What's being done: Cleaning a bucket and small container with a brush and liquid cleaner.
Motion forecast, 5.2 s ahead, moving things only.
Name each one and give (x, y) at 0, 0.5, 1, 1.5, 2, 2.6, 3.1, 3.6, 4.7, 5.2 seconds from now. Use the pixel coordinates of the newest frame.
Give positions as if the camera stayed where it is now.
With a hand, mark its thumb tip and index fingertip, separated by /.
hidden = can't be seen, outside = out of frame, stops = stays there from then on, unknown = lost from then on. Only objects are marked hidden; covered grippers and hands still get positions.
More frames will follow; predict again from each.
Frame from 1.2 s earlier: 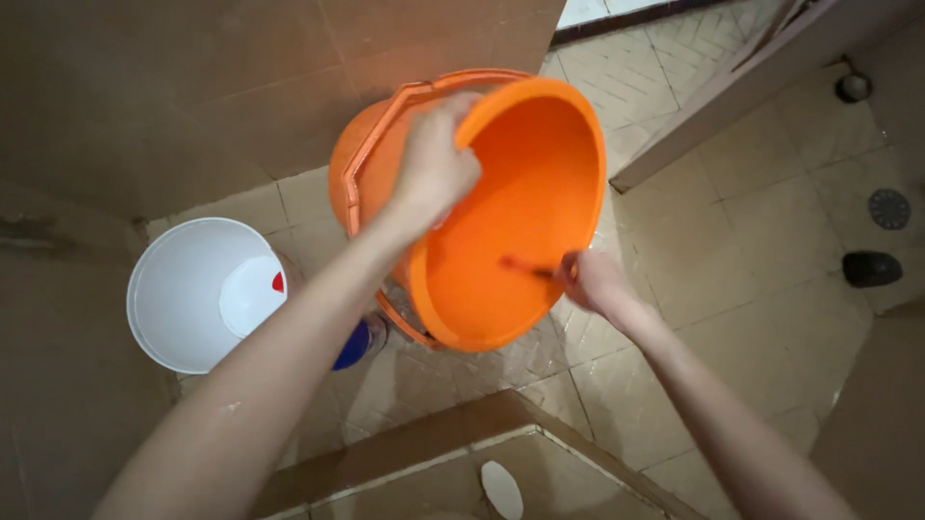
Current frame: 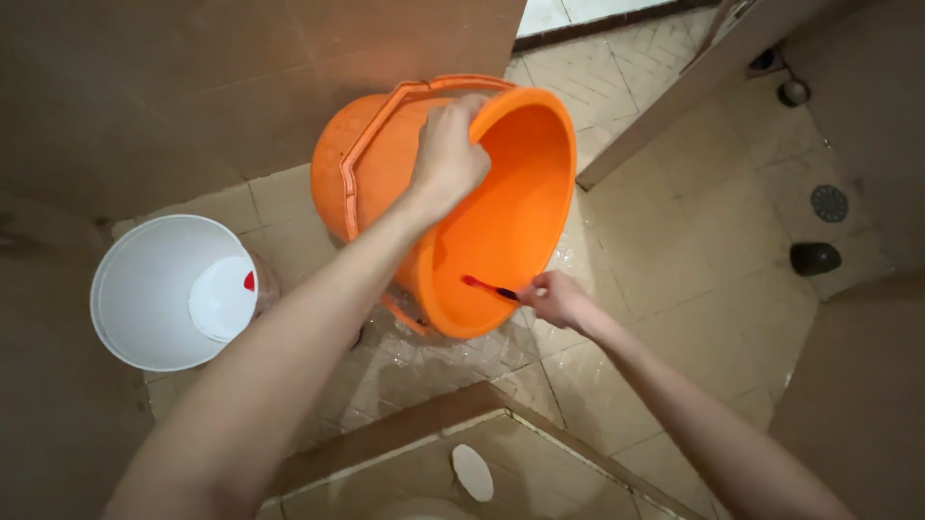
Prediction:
orange plastic bucket: (448, 207) (464, 203) (468, 207) (443, 213) (441, 211) (445, 215) (441, 215) (437, 214) (443, 217) (445, 216)
red and black toothbrush: (500, 290) (544, 234) (468, 227) (562, 225) (600, 218) (590, 196) (564, 243) (585, 276) (588, 246) (567, 260)
left hand: (468, 144)/(493, 104) (459, 138)/(483, 95) (461, 147)/(489, 104) (468, 147)/(493, 106) (465, 148)/(493, 112) (471, 150)/(496, 115) (478, 146)/(500, 112) (479, 145)/(500, 108) (482, 152)/(506, 119) (481, 153)/(504, 116)
right hand: (527, 293)/(531, 301) (550, 252)/(559, 262) (484, 232)/(488, 236) (570, 239)/(581, 252) (616, 242)/(624, 248) (618, 230)/(618, 240) (587, 252)/(593, 258) (613, 283)/(616, 291) (612, 248)/(619, 255) (605, 249)/(615, 256)

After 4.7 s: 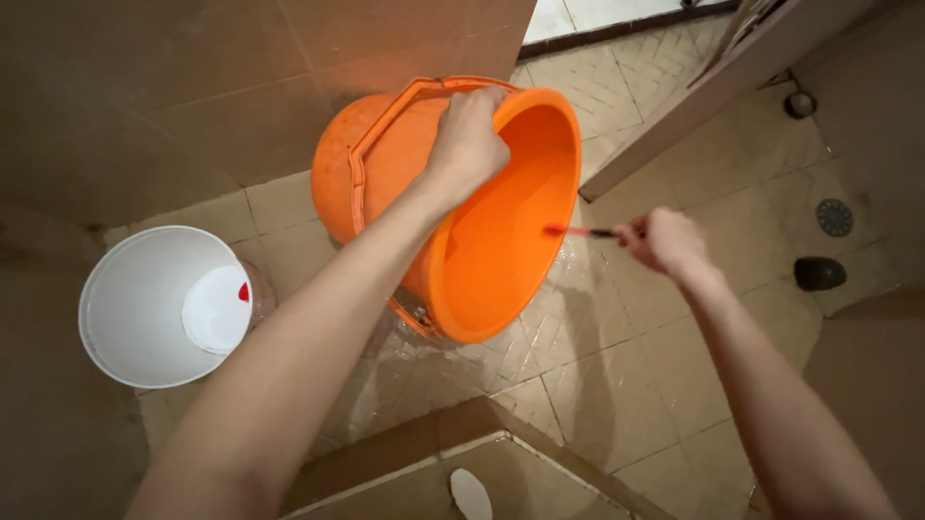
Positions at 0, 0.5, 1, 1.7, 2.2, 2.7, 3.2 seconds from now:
orange plastic bucket: (449, 207) (451, 205) (470, 211) (450, 206) (451, 210) (446, 218) (439, 217)
red and black toothbrush: (593, 233) (572, 247) (466, 252) (580, 217) (607, 155) (575, 146) (585, 178)
left hand: (487, 138)/(510, 104) (486, 139)/(508, 101) (476, 153)/(508, 114) (481, 142)/(511, 102) (490, 150)/(515, 109) (483, 153)/(507, 122) (479, 149)/(503, 113)
right hand: (617, 233)/(625, 240) (610, 235)/(620, 241) (492, 255)/(494, 258) (613, 222)/(616, 226) (640, 184)/(641, 186) (605, 161)/(614, 164) (609, 175)/(614, 179)

